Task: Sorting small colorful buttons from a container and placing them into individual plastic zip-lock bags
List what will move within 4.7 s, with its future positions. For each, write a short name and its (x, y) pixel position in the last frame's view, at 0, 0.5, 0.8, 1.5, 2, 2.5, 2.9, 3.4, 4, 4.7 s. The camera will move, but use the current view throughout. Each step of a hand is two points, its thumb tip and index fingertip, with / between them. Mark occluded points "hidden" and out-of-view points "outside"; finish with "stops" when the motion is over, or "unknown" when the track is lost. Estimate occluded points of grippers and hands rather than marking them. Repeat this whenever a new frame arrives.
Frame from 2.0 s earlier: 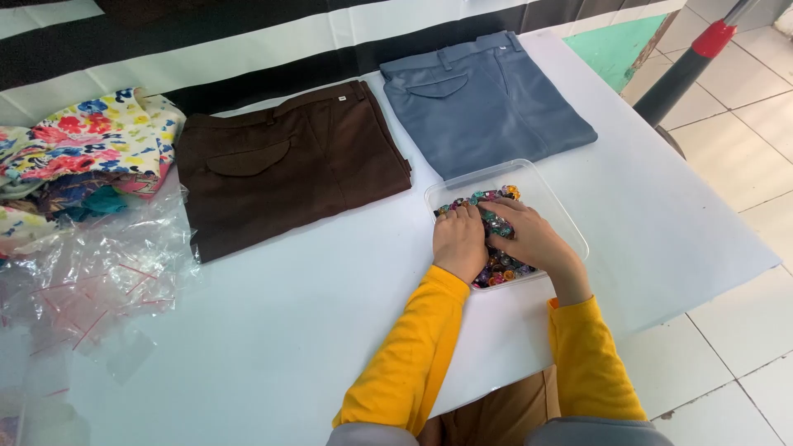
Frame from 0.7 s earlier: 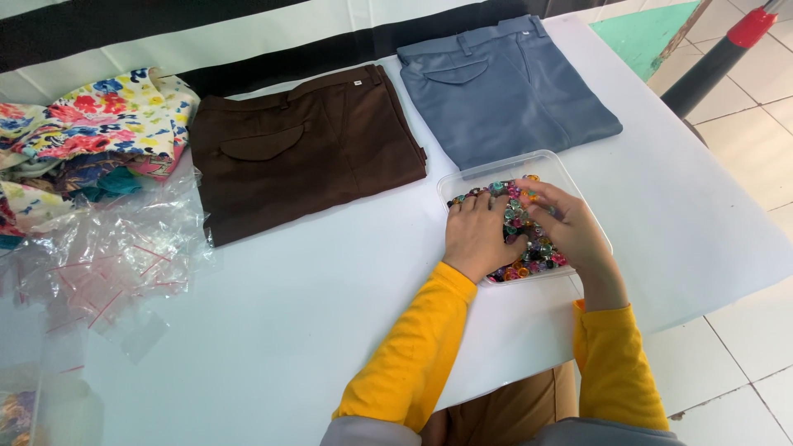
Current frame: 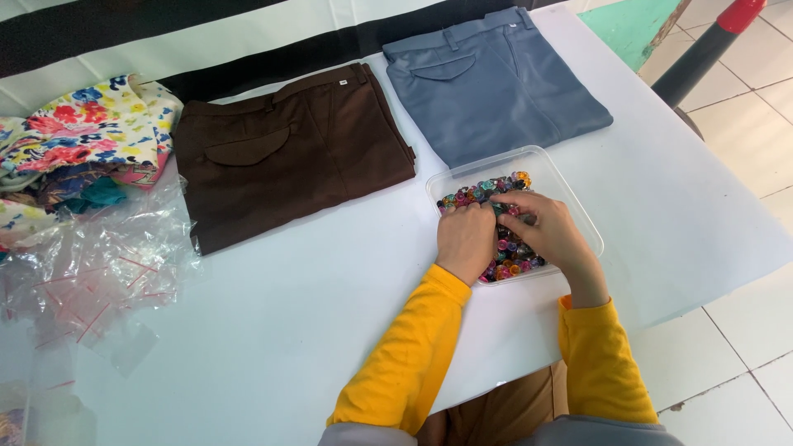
pink button: hidden hidden hidden hidden hidden (488, 200) (492, 196) (361, 236) (357, 245) (354, 248)
pink button: hidden hidden hidden hidden hidden hidden hidden (397, 260) (381, 237) (381, 237)
left hand: (486, 227)/(484, 225) (489, 210)/(493, 195) (492, 215)/(492, 183) (499, 228)/(497, 223) (518, 223)/(515, 212) (493, 208)/(483, 201) (499, 200)/(487, 199) (364, 244)/(360, 236) (354, 256)/(355, 241) (351, 256)/(351, 244)
right hand: (500, 217)/(491, 196) (519, 204)/(510, 187) (524, 197)/(511, 179) (515, 210)/(514, 178) (521, 213)/(516, 175) (499, 219)/(502, 201) (507, 200)/(498, 194) (396, 268)/(377, 265) (376, 243)/(370, 238) (377, 244)/(369, 237)

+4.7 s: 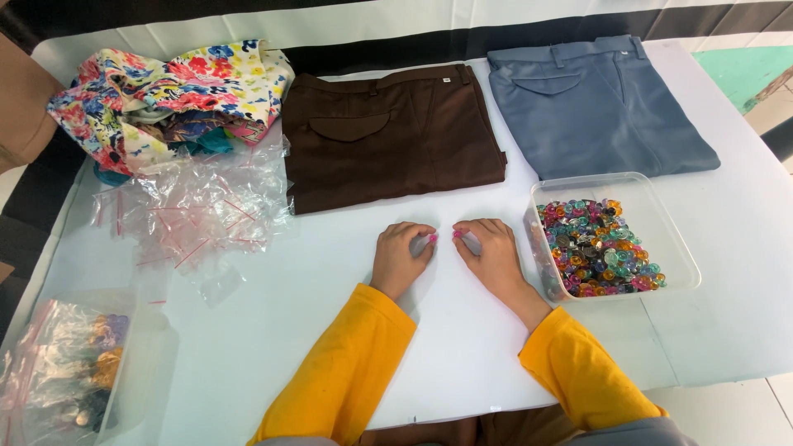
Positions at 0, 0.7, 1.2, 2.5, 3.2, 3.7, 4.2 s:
left hand: (432, 244)/(434, 233) (429, 241)/(430, 231) (437, 247)/(437, 230) (575, 259)/(578, 238) (590, 228)/(613, 203) (586, 272)/(587, 233) (586, 268)/(598, 230)
right hand: (459, 238)/(454, 230) (458, 238)/(454, 228) (457, 273)/(453, 256) (594, 271)/(587, 239) (625, 254)/(608, 234) (644, 237)/(624, 218) (638, 259)/(626, 216)

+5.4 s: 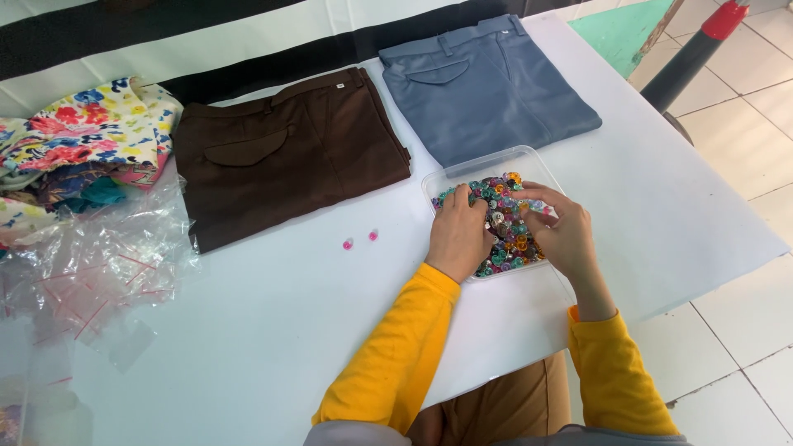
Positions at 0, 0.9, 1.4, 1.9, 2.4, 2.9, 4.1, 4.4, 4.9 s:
pink button: hidden hidden (498, 205) (474, 213) (451, 221) (427, 229) hidden hidden (289, 264)
pink button: hidden hidden (524, 220) (513, 224) (504, 220) (493, 216) (319, 258) stops
left hand: (483, 230)/(480, 215) (489, 233)/(506, 199) (505, 230)/(514, 192) (491, 216)/(497, 203) (483, 197)/(484, 184) (427, 237)/(428, 227) (295, 272)/(294, 265) stops
right hand: (524, 213)/(511, 193) (502, 223)/(498, 201) (523, 202)/(500, 196) (530, 215)/(502, 201) (528, 206)/(507, 189) (495, 222)/(479, 198) (328, 259)/(311, 248) stops

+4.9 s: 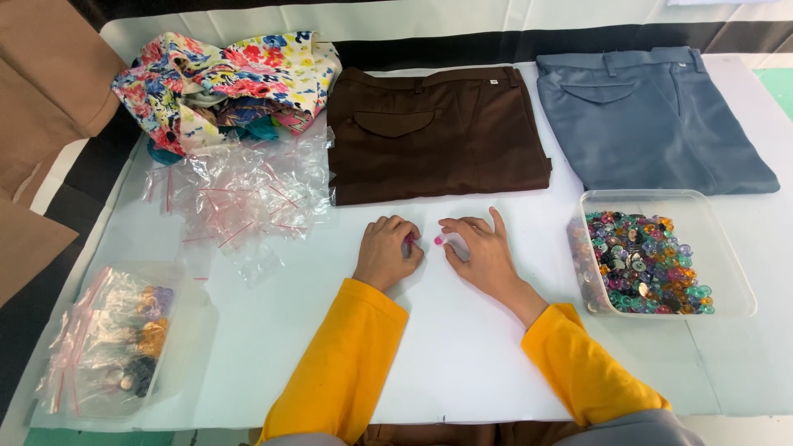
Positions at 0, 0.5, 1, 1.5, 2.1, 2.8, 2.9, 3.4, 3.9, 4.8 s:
left hand: (415, 248)/(416, 240) (416, 245)/(414, 237) (445, 244)/(439, 233) (444, 244)/(438, 233) (540, 315)/(552, 295) (630, 284)/(631, 257) (620, 270)/(625, 252) (643, 255)/(646, 243) (651, 269)/(663, 225) (650, 288)/(637, 259)
right hand: (449, 247)/(442, 225) (473, 245)/(475, 224) (479, 242)/(478, 224) (492, 242)/(489, 221) (564, 311)/(555, 295) (637, 287)/(634, 242) (637, 284)/(635, 241) (682, 252)/(666, 237) (691, 265)/(675, 229) (710, 243)/(693, 228)

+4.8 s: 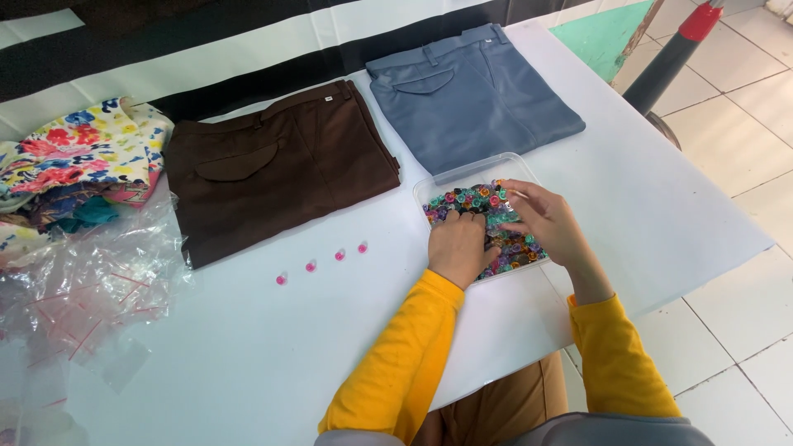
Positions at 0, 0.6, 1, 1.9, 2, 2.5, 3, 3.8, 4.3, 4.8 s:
pink button: hidden hidden (471, 206) hidden hidden hidden (331, 275) (345, 272) stops
pink button: hidden hidden (508, 214) (516, 201) (512, 198) (436, 232) (358, 266) (369, 259) stops
left hand: (493, 250)/(478, 227) (473, 212)/(472, 205) (463, 203)/(479, 196) (499, 223)/(503, 205) (499, 219)/(504, 208) (455, 235)/(456, 228) (333, 280)/(332, 273) (343, 280)/(342, 269) stops
right hand: (512, 199)/(500, 188) (496, 228)/(484, 210) (511, 214)/(491, 202) (513, 199)/(502, 198) (517, 193)/(504, 200) (501, 204)/(495, 194) (362, 272)/(350, 275) (370, 261)/(362, 260) (365, 265)/(362, 257) (400, 293)/(390, 284)

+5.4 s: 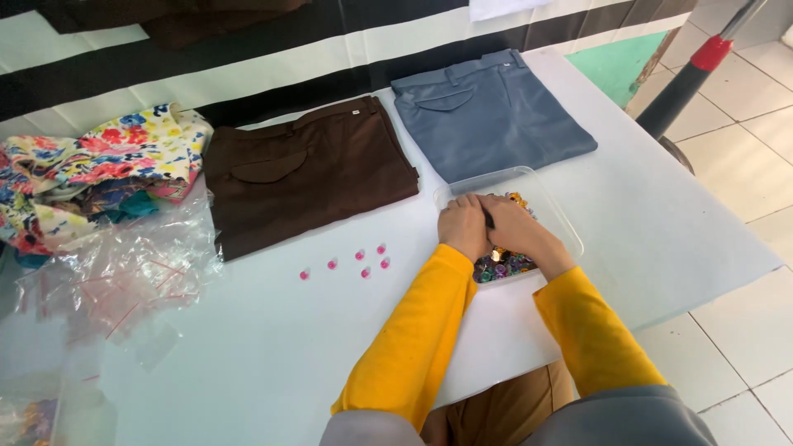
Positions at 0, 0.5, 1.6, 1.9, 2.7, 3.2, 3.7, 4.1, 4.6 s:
left hand: (480, 228)/(470, 200) (478, 226)/(473, 222) (498, 221)/(503, 203) (488, 231)/(497, 212) (483, 231)/(480, 219) (487, 217)/(486, 207) (483, 228)/(492, 201) (482, 225)/(491, 197) (480, 247)/(486, 241)
right hand: (487, 227)/(472, 201) (492, 225)/(478, 208) (511, 226)/(503, 192) (510, 257)/(503, 207) (501, 229)/(498, 208) (518, 218)/(505, 205) (520, 222)/(509, 203) (525, 210)/(512, 200) (506, 226)/(503, 215)

